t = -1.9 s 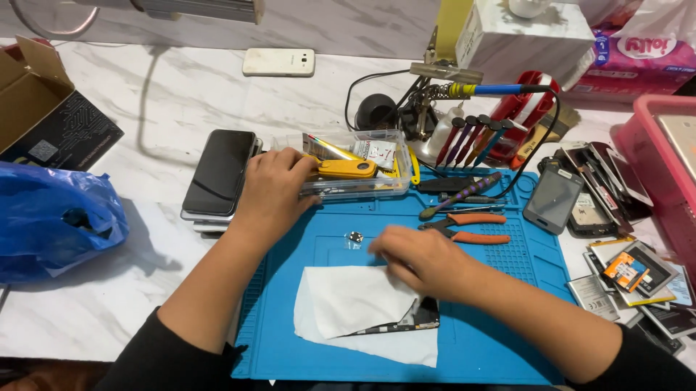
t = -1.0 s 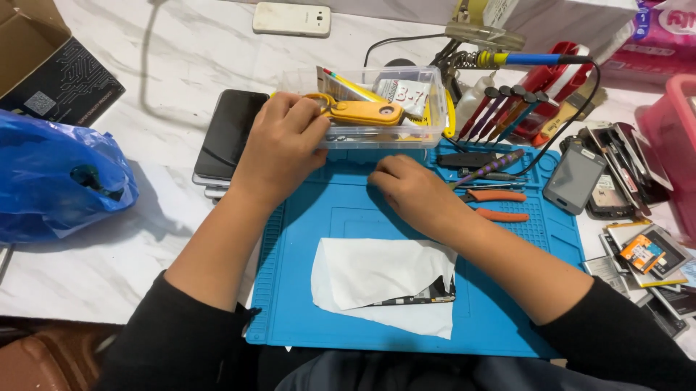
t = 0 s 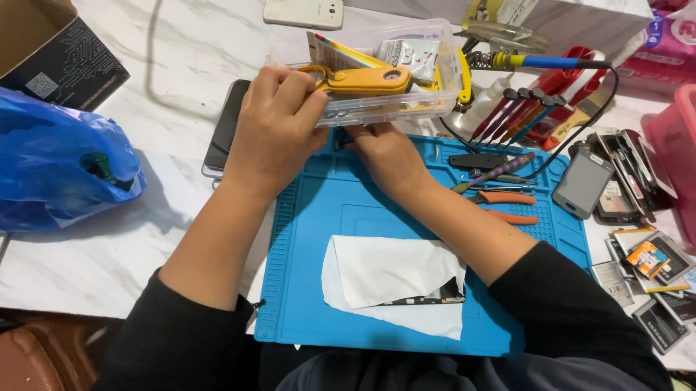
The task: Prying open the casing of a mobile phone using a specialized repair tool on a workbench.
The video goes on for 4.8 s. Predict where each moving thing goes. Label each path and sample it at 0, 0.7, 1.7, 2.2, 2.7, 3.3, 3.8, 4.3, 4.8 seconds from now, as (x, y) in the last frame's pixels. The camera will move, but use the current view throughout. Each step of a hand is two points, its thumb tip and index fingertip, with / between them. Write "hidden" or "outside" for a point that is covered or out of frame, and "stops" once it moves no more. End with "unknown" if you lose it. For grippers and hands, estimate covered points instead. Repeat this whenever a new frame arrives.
clear plastic tool box with yellow latches: (364, 76) (371, 109) (360, 130) stops
white cloth: (393, 282) (393, 282) (423, 279) (418, 279) (404, 244) (422, 251) stops
partly disassembled phone: (432, 295) (432, 295) (432, 295) (432, 295) (432, 295) (428, 274) (414, 240) (433, 245) (430, 225)
black-handled pry tool: (476, 161) (476, 161) (476, 161) (476, 161) (488, 160) (584, 189) (474, 334) (448, 332) (435, 325)
purple and green brush tool: (496, 173) (496, 173) (490, 168) (479, 151) (480, 147) (487, 152) stops
left hand: (316, 108)/(315, 99) (325, 143)/(333, 127) (407, 307)/(423, 256) (422, 309)/(425, 268) (378, 175)/(383, 169) (410, 300)/(444, 256) (422, 249)/(429, 204) (449, 243)/(451, 224) (437, 212)/(451, 218)
right hand: (356, 146)/(343, 111) (390, 188)/(376, 187) (524, 174)/(513, 161) (487, 173)/(495, 154) (497, 175)/(509, 154) (526, 202)/(538, 183) (486, 342)/(478, 324) (468, 346)/(465, 318) (449, 341)/(445, 309)

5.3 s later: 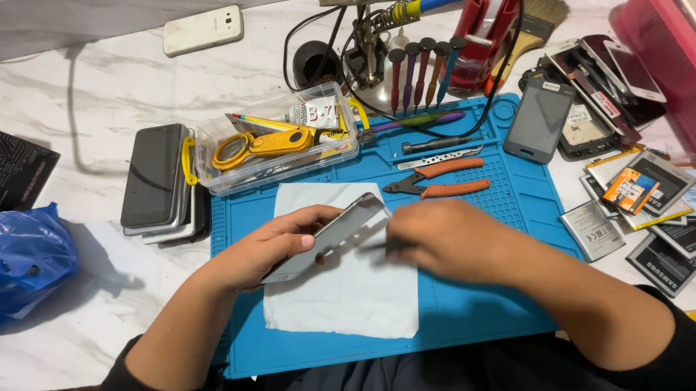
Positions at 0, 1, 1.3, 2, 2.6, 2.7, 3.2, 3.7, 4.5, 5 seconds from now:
partly disassembled phone: (324, 239) (359, 261) (360, 260) (338, 219) (341, 231) (337, 231) (325, 263) (303, 273) (313, 270) (313, 269)
black-handled pry tool: (391, 248) (448, 240) (448, 253) (490, 193) (435, 242) (427, 249) (441, 242) (400, 290) (397, 288) (391, 289)
left hand: (312, 245)/(350, 222) (347, 275)/(351, 261) (344, 269)/(349, 261) (319, 234)/(320, 219) (327, 229)/(330, 197) (330, 231)/(310, 178) (333, 276)/(300, 232) (329, 303)/(301, 257) (336, 293)/(310, 257) (336, 293)/(306, 257)
right hand: (401, 253)/(394, 247) (402, 257)/(394, 250) (402, 271)/(398, 266) (439, 194)/(445, 183) (382, 246)/(378, 240) (376, 257)/(372, 252) (379, 247)/(371, 233) (335, 295)/(342, 276) (334, 287)/(343, 274) (335, 284)/(334, 272)

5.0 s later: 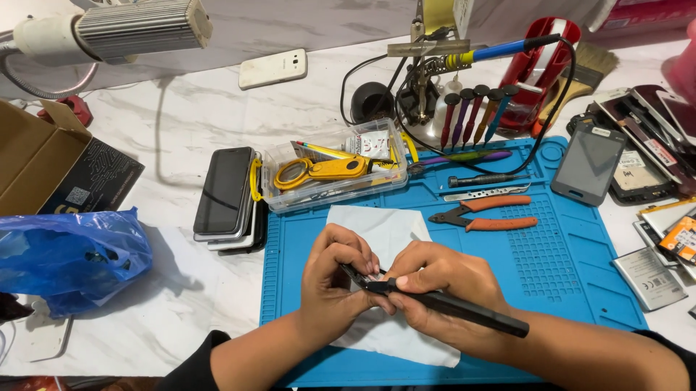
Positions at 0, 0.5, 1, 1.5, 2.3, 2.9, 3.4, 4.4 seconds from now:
black-handled pry tool: (449, 306) (441, 327) (447, 318) (442, 316) (414, 331) (446, 334) (445, 329) (413, 327)
left hand: (394, 307)/(366, 271) (392, 291)/(368, 270) (390, 295)/(367, 267) (391, 296)/(360, 266) (386, 286)/(365, 270) (391, 291)/(362, 265) (387, 287)/(360, 261) (371, 287)/(363, 264)
right hand: (397, 297)/(401, 285) (395, 310)/(400, 305) (391, 298)/(393, 284) (395, 297)/(393, 282) (393, 322)/(390, 297) (393, 301)/(392, 286) (393, 294)/(397, 287) (393, 312)/(391, 287)

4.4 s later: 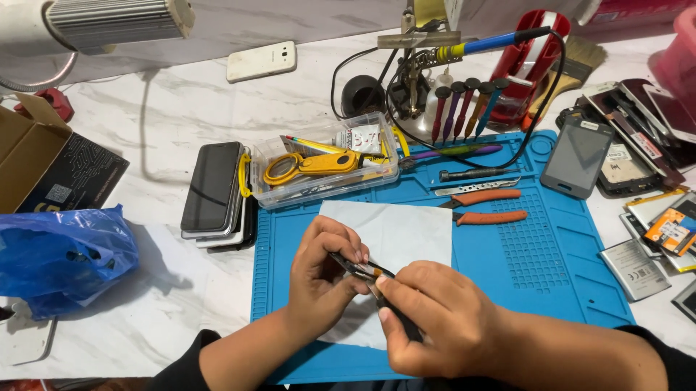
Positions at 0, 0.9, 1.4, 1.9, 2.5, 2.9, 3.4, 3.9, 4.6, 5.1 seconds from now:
partly disassembled phone: (368, 275) (386, 291) (378, 286) stops
black-handled pry tool: (408, 324) (475, 244) (456, 280) (449, 272) (454, 293) (459, 307) (456, 319) (454, 320) (402, 358) (449, 283)
left hand: (365, 284)/(357, 261) (357, 281)/(363, 267) (361, 290)/(365, 271) (364, 290)/(366, 271) (362, 298)/(366, 277) (365, 303)/(368, 282) (364, 299)/(368, 279) (370, 291)/(368, 276) stops
right hand: (387, 308)/(386, 284) (413, 276)/(416, 255) (394, 298)/(391, 280) (391, 293)/(385, 280) (391, 306)/(389, 293) (395, 310)/(391, 294) (388, 312)/(390, 300) (386, 307)/(394, 298) (379, 311)/(377, 309) (386, 302)/(384, 294)

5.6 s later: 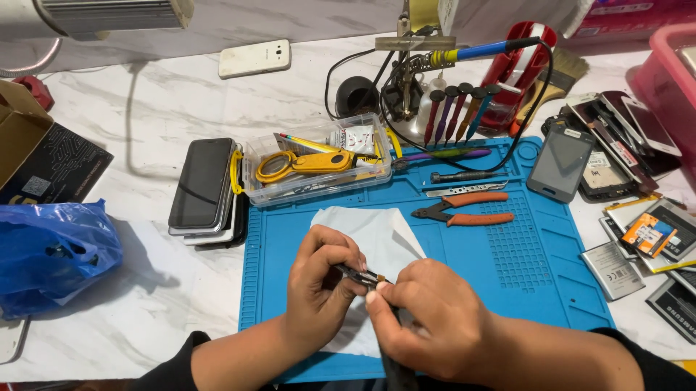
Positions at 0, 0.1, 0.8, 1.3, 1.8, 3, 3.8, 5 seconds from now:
partly disassembled phone: (370, 279) (371, 280) (367, 264) (360, 264) (358, 260) (357, 257) stops
black-handled pry tool: (396, 353) (393, 353) (436, 301) (421, 316) (425, 310) (444, 309) (456, 326) (451, 319)
left hand: (366, 275)/(360, 267) (365, 275)/(361, 267) (350, 254)/(350, 249) (365, 262)/(342, 252) (352, 244)/(333, 242) (376, 273)/(334, 204) (367, 270)/(330, 211) (367, 264)/(326, 210)
right hand: (375, 298)/(373, 304) (374, 296)/(376, 305) (384, 285)/(382, 269) (376, 294)/(377, 281) (388, 295)/(385, 280) (400, 296)/(396, 285) (409, 306)/(408, 298) (403, 303)/(397, 289)

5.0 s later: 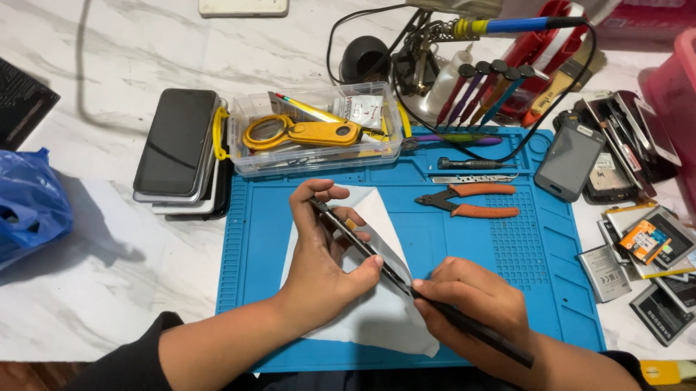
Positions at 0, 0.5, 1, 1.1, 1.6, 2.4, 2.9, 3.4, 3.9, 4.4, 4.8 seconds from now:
partly disassembled phone: (361, 247) (346, 234) (346, 233) (347, 233) (352, 235) (359, 242) (361, 249) (360, 248) (360, 244) (366, 245) (366, 239)
black-handled pry tool: (473, 327) (464, 310) (467, 317) (464, 315) (462, 308) (452, 358) (417, 304) (414, 310) (465, 328) (446, 329) (457, 285)
left hand: (377, 257)/(335, 192) (369, 247)/(324, 184) (368, 245)/(324, 183) (368, 245)/(324, 183) (373, 250)/(327, 192) (384, 260)/(342, 196) (386, 264)/(342, 202) (382, 255)/(340, 202) (381, 251)/(328, 173) (393, 264)/(343, 167) (390, 258)/(344, 170)
right hand: (418, 304)/(412, 289) (415, 290)/(413, 276) (417, 292)/(417, 282) (415, 291)/(415, 281) (409, 289)/(407, 277) (405, 316)/(404, 297) (407, 316)/(401, 309) (401, 317)/(405, 316) (418, 304)/(412, 287) (406, 303)/(404, 297) (409, 285)/(408, 283)

